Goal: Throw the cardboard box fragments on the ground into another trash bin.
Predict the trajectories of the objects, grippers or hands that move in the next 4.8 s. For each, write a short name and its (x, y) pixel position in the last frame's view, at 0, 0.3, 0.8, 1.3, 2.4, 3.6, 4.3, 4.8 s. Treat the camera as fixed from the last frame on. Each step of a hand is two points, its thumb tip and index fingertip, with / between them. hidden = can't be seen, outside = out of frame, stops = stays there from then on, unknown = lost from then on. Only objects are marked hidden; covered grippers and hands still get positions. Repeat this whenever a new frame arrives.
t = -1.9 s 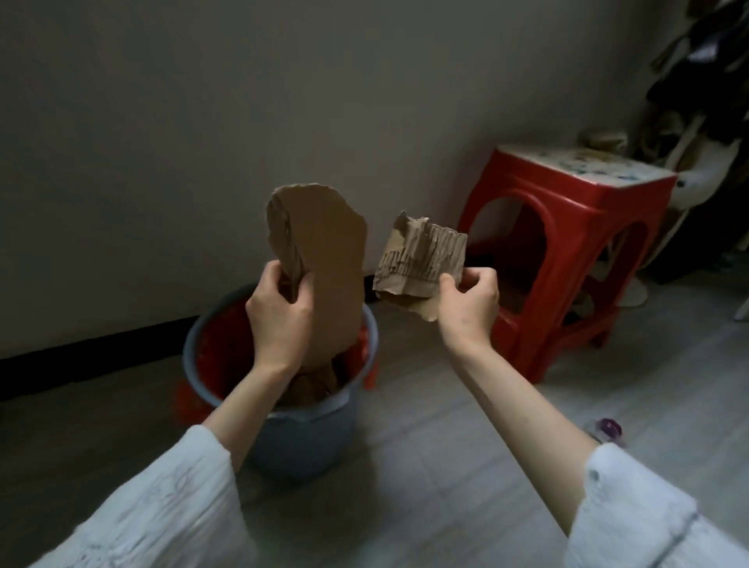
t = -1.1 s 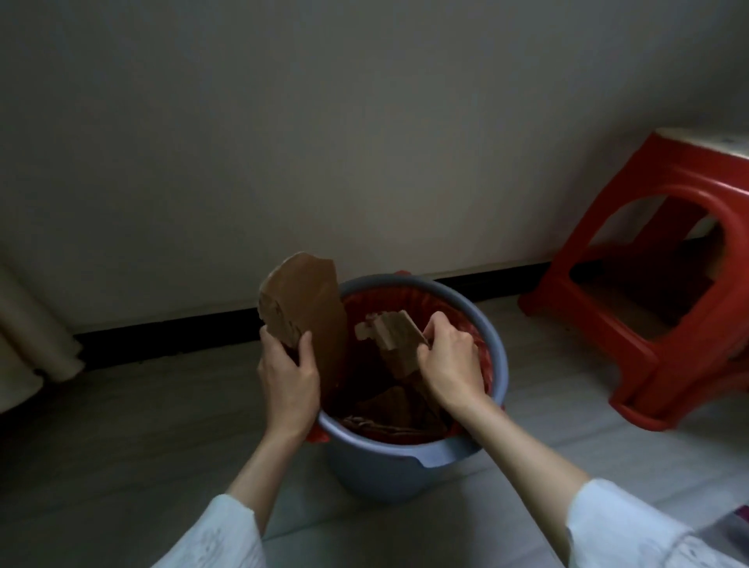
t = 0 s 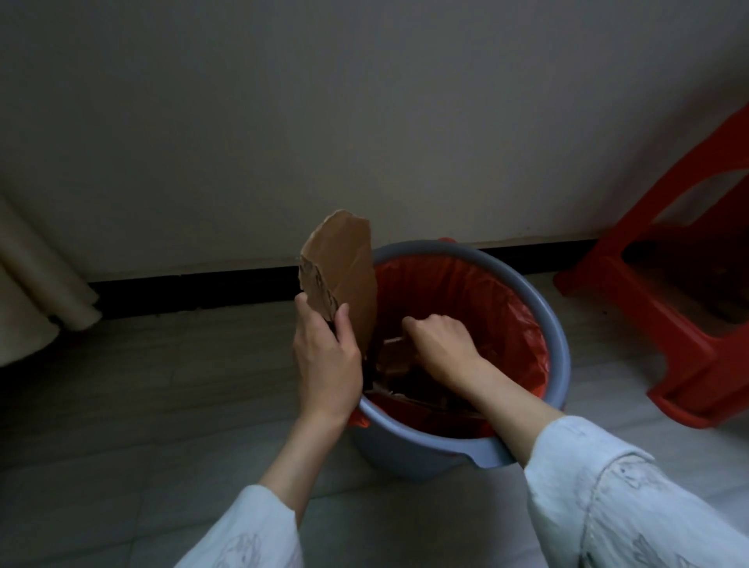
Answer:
large rounded cardboard piece: (342, 279) (340, 275) (351, 282) (432, 289) (512, 381) hidden hidden hidden
small corrugated cardboard scrap: (396, 356) (398, 357) (392, 367) (421, 378) hidden hidden hidden hidden
torn brown cardboard piece: outside outside outside outside outside outside (704, 282) (482, 377)
left hand: (339, 305)/(307, 284) (339, 304)/(305, 284) (349, 306)/(324, 282) (405, 296)/(406, 269) outside outside (608, 274)/(605, 253) (441, 316)/(434, 264)
right hand: (417, 334)/(410, 321) (423, 348)/(411, 340) (421, 366)/(414, 343) (480, 341)/(472, 352) outside outside outside (622, 275)/(620, 260)

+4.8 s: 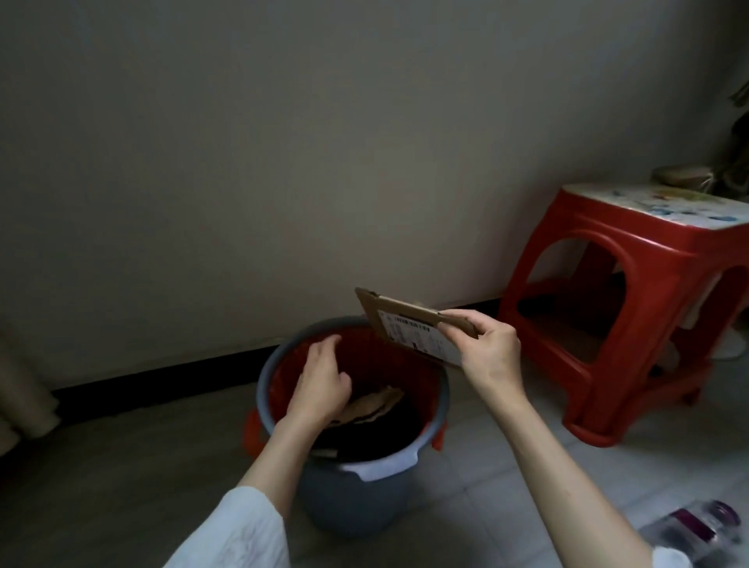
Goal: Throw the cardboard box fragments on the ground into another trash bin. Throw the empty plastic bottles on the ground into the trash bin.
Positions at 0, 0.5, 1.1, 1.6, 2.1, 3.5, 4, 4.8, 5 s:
cardboard piece with shipping label: (415, 329) (394, 328) (370, 356) (333, 409) (326, 411) hidden hidden hidden hidden
clear plastic bottle with purple cap: (688, 531) (688, 531) (688, 531) (688, 531) (688, 531) (688, 531) (632, 544) (451, 280) (342, 283)
clear plastic bottle with red cap: hidden hidden hidden hidden hidden outside outside (557, 298) (441, 320)
left hand: (343, 369)/(337, 332) (351, 341)/(358, 338) (315, 366)/(304, 328) (307, 399)/(279, 352) (302, 403)/(278, 355) outside/(690, 548) outside/(626, 559) (455, 356)/(425, 295) (352, 349)/(316, 302)
right hand: (438, 322)/(435, 313) (387, 345)/(426, 284) (405, 359)/(389, 337) (357, 392)/(347, 387) (351, 399)/(347, 389) outside outside (553, 316)/(579, 309) (459, 314)/(489, 313)

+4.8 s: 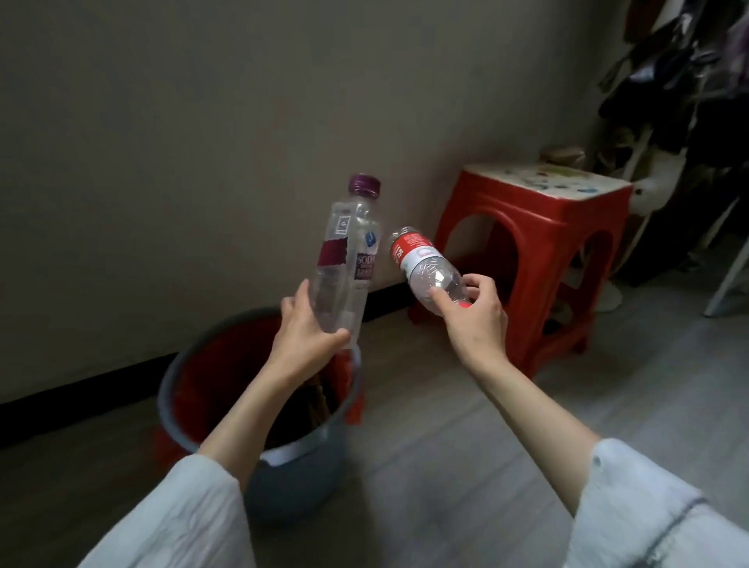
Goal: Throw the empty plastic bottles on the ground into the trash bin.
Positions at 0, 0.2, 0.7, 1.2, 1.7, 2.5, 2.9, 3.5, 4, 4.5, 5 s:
clear plastic bottle with purple cap: (348, 260) (237, 273) (200, 301) (178, 304) (168, 296) (226, 307) (274, 329) (252, 368) (254, 382) stops
clear plastic bottle with red cap: (425, 267) (325, 299) (249, 352) (230, 361) (202, 393) (227, 414) stops
gray trash bin with red liner: (263, 404) (263, 404) (263, 404) (263, 404) (263, 404) (263, 404) (263, 404) (263, 404) (285, 405) (279, 403) (229, 379)
left hand: (349, 332)/(319, 277) (246, 339)/(205, 295) (202, 367)/(166, 323) (189, 370)/(150, 329) (196, 362)/(149, 331) (198, 368)/(193, 313) (207, 381)/(184, 334) (204, 388)/(191, 344) (195, 393)/(204, 359) (191, 409)/(186, 436) (189, 420)/(181, 422)
right hand: (433, 284)/(457, 276) (349, 292)/(380, 288) (263, 342)/(276, 307) (242, 338)/(260, 306) (208, 369)/(223, 342) (244, 264)/(252, 264) (284, 306)/(309, 294) (255, 358)/(263, 324) (300, 365)/(313, 343) (264, 465)/(270, 440) (274, 380)/(274, 340)

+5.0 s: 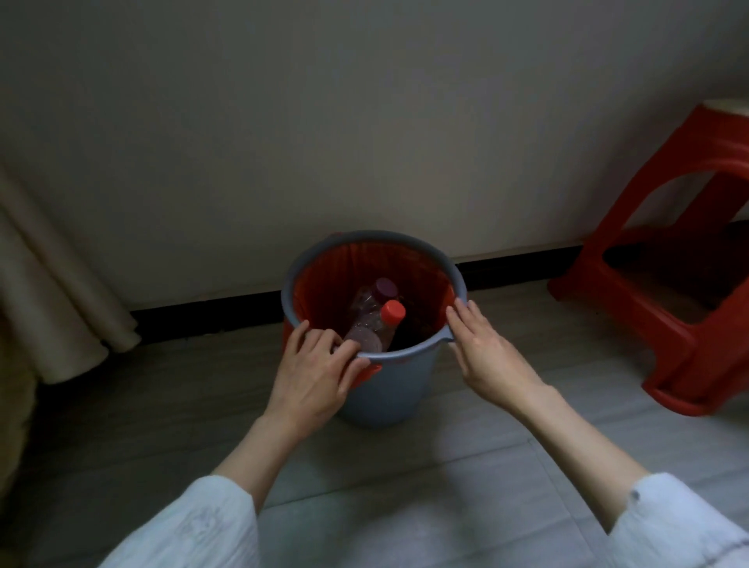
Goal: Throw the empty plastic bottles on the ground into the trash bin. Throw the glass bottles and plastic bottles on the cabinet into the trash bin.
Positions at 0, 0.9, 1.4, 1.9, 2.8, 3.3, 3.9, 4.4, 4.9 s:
gray trash bin with red liner: (374, 322) (351, 283) (350, 263) stops
left hand: (364, 358)/(351, 357) (358, 328)/(351, 289) unknown
right hand: (446, 337)/(447, 295) (411, 337)/(408, 280) unknown

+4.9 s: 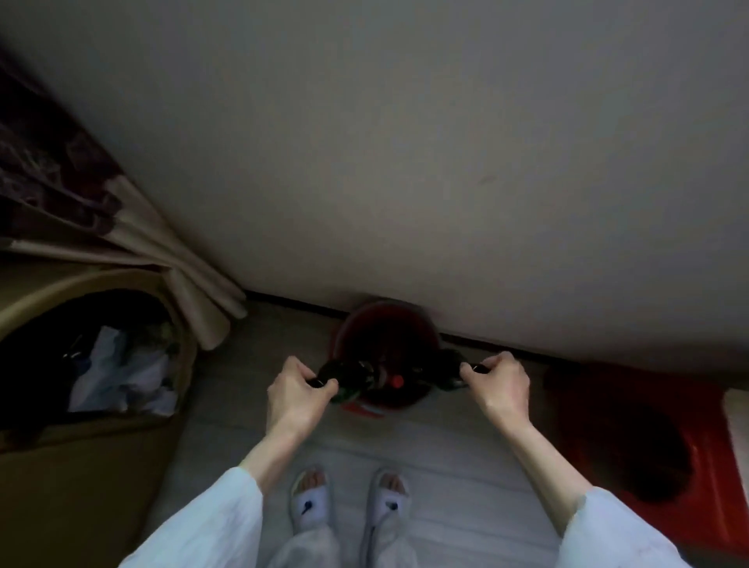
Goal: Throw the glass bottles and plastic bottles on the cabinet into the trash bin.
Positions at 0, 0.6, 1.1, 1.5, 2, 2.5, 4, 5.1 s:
green glass bottle: (343, 378) (365, 358) (386, 387) (391, 377) stops
green glass bottle: (442, 369) (420, 343) (409, 347) (418, 349) hidden hidden hidden hidden
large plastic bottle with blue cap and handle: hidden hidden hidden hidden hidden hidden outside (459, 425)
left hand: (335, 377)/(313, 379) (367, 375)/(353, 378) (408, 406)/(397, 402) (386, 409)/(386, 401) (227, 506)/(239, 486) outside unknown
right hand: (465, 360)/(483, 362) (433, 344)/(439, 343) (423, 353)/(421, 344) (436, 369)/(435, 360) (382, 445)/(371, 439) outside unknown

